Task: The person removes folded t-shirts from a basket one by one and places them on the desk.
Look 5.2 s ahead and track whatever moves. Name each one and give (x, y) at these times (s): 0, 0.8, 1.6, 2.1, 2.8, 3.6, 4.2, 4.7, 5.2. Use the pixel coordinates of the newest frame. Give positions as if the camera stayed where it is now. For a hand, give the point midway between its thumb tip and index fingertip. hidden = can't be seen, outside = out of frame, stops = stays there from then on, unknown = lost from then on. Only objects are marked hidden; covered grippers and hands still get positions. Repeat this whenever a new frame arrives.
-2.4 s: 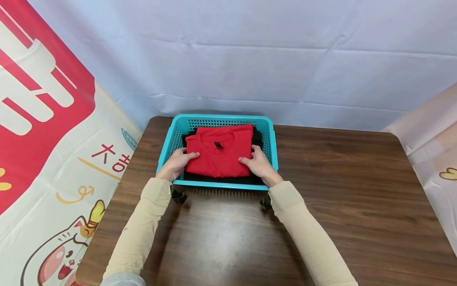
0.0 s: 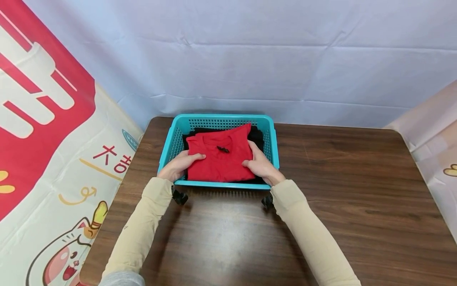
folded red t-shirt: (220, 156) (218, 154) (224, 156) (232, 155) (247, 155) (272, 158) (293, 159) (304, 162) (315, 164)
left hand: (211, 155) (207, 151) (207, 144) (211, 145) (226, 153) (247, 147) (268, 146) (281, 148) (293, 153)
right hand: (248, 150) (248, 147) (250, 150) (259, 150) (277, 146) (302, 149) (324, 152) (333, 154) (342, 152)

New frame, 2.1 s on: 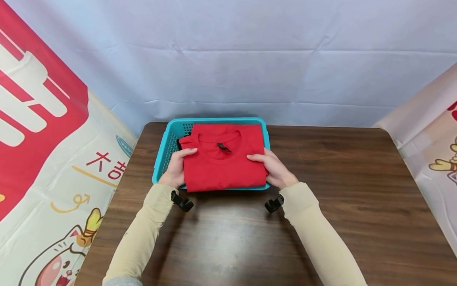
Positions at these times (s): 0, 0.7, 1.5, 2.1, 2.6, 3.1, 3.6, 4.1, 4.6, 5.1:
folded red t-shirt: (226, 157) (241, 157) (264, 159) (285, 159) (295, 161) (306, 163) (312, 163) (310, 164) (305, 166) (305, 166)
left hand: (205, 147) (220, 155) (240, 148) (261, 147) (273, 149) (285, 154) (292, 155) (290, 158) (285, 156) (283, 155)
right hand: (252, 152) (270, 147) (294, 149) (314, 152) (323, 153) (332, 151) (339, 153) (337, 156) stops

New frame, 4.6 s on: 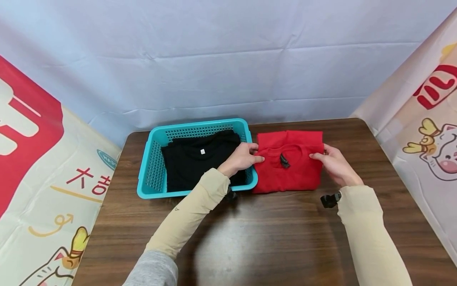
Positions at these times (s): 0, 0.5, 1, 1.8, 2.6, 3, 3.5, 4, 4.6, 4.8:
left hand: (268, 154) (266, 153) (267, 152) (265, 151) (234, 153) (205, 154) (184, 157) (181, 160) stops
right hand: (314, 151) (314, 150) (311, 150) (308, 148) (310, 142) (313, 142) (309, 138) (286, 135) (249, 143) (238, 150)

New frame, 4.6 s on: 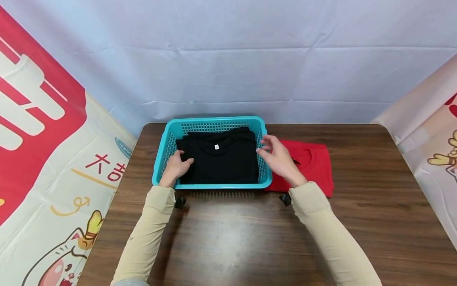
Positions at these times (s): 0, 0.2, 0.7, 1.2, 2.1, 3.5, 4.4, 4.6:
right hand: (266, 142) (254, 148) (249, 152) (249, 152) (248, 153) (249, 149) (248, 149) (250, 145)

